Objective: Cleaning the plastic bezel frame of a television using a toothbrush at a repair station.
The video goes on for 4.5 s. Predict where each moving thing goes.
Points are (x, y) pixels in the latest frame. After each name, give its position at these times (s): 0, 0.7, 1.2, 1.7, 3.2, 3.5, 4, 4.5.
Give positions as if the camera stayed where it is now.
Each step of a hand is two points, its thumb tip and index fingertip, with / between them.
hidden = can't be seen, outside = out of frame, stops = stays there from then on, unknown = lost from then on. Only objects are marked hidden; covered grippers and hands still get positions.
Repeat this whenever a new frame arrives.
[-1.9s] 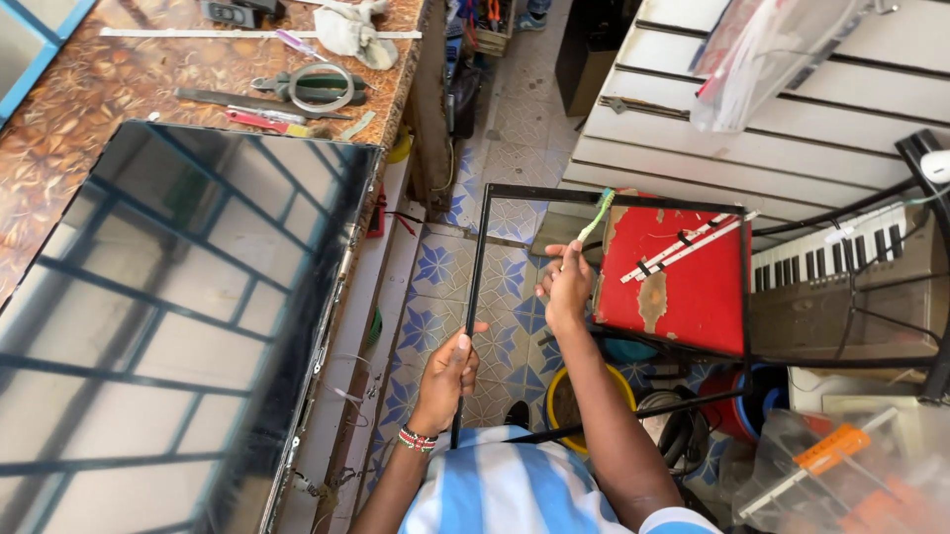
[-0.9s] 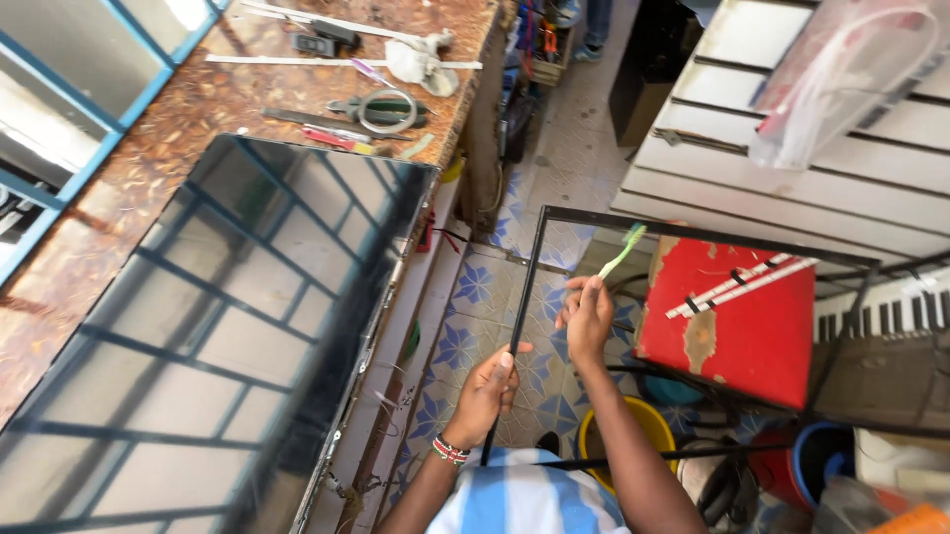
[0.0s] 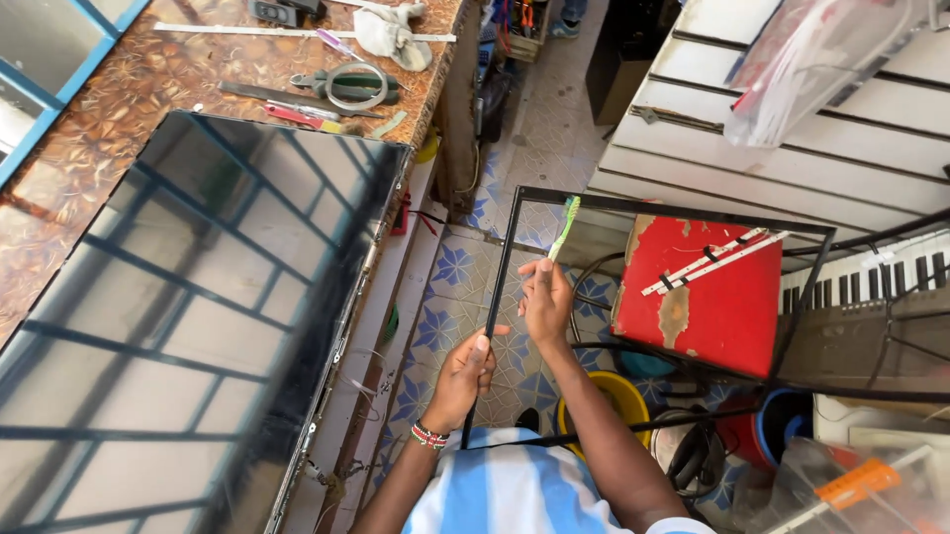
green and white toothbrush: (561, 237) (546, 230) (571, 236) (646, 246) (607, 235) (572, 237) (590, 235) (555, 230)
right hand: (550, 263)/(522, 274) (547, 263)/(521, 274) (564, 260)/(539, 270) (629, 261)/(604, 264) (585, 257)/(561, 266) (567, 259)/(548, 274) (575, 255)/(553, 272) (546, 254)/(530, 271)

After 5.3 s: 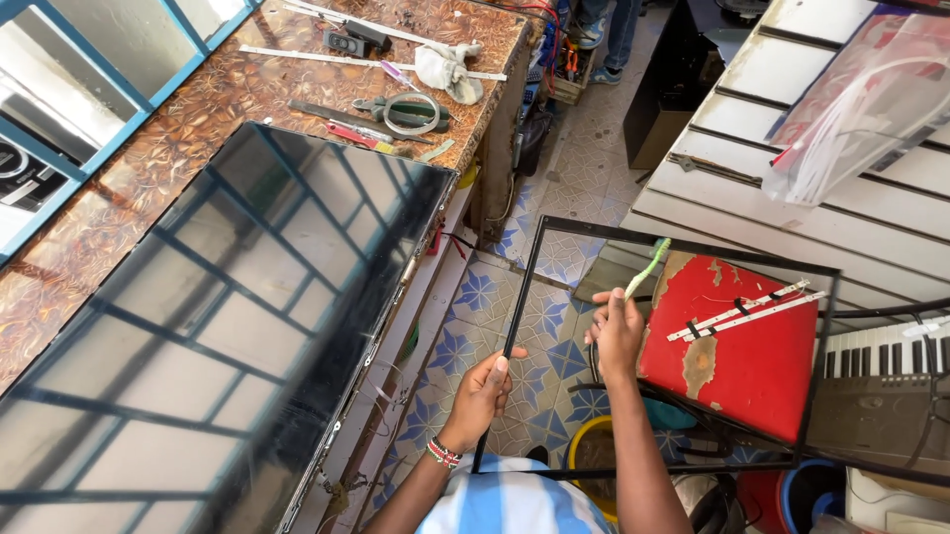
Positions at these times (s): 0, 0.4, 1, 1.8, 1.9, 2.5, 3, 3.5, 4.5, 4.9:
black plastic TV bezel frame: (663, 356) (658, 364) (656, 359) (635, 352) (634, 351) (641, 354) (658, 360) (760, 409) (660, 327) (596, 305)
green and white toothbrush: (641, 274) (616, 261) (687, 290) (655, 287) (644, 283) (664, 295) (637, 284) (886, 367) (700, 341) (613, 326)
left hand: (503, 360)/(526, 354) (508, 363)/(530, 356) (503, 362)/(527, 358) (509, 370)/(526, 358) (509, 369)/(525, 357) (512, 374)/(529, 356) (510, 366)/(535, 363) (481, 373)/(503, 402) (454, 398)/(496, 409) (508, 432)/(523, 420)
right hand: (618, 291)/(594, 301) (601, 283)/(578, 298) (668, 301)/(641, 308) (642, 286)/(627, 292) (635, 286)/(619, 293) (637, 309)/(617, 312) (618, 300)/(597, 304) (874, 328)/(833, 292) (649, 336)/(620, 331) (576, 333)/(551, 331)

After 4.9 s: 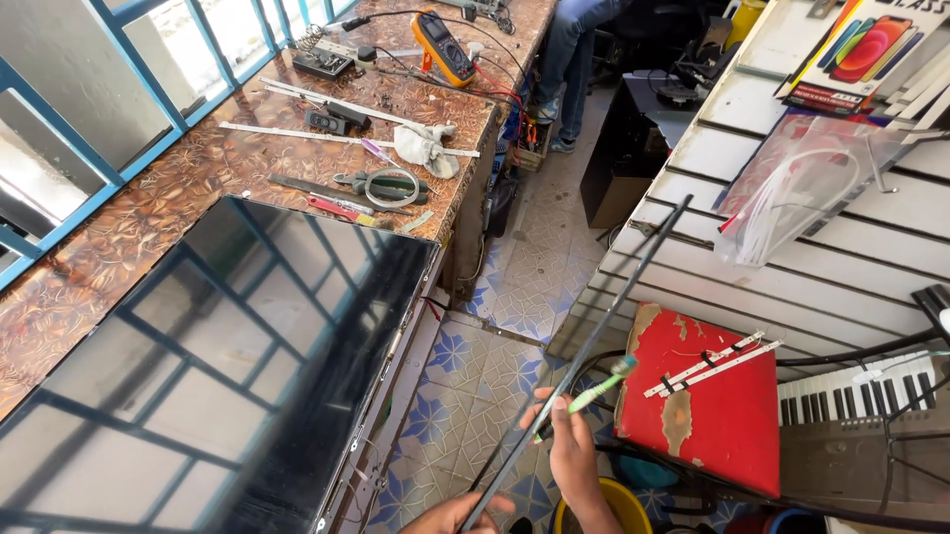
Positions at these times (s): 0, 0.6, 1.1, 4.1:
black plastic TV bezel frame: (576, 371) (559, 347) (521, 321) (547, 418)
green and white toothbrush: (594, 392) (573, 383) (638, 283) (433, 128)
left hand: (498, 512)/(510, 497) (510, 452)/(511, 480) (480, 426)/(484, 435) outside
right hand: (559, 400)/(534, 399) (554, 416)/(539, 419) (635, 335)/(623, 327) (700, 348)/(689, 321)

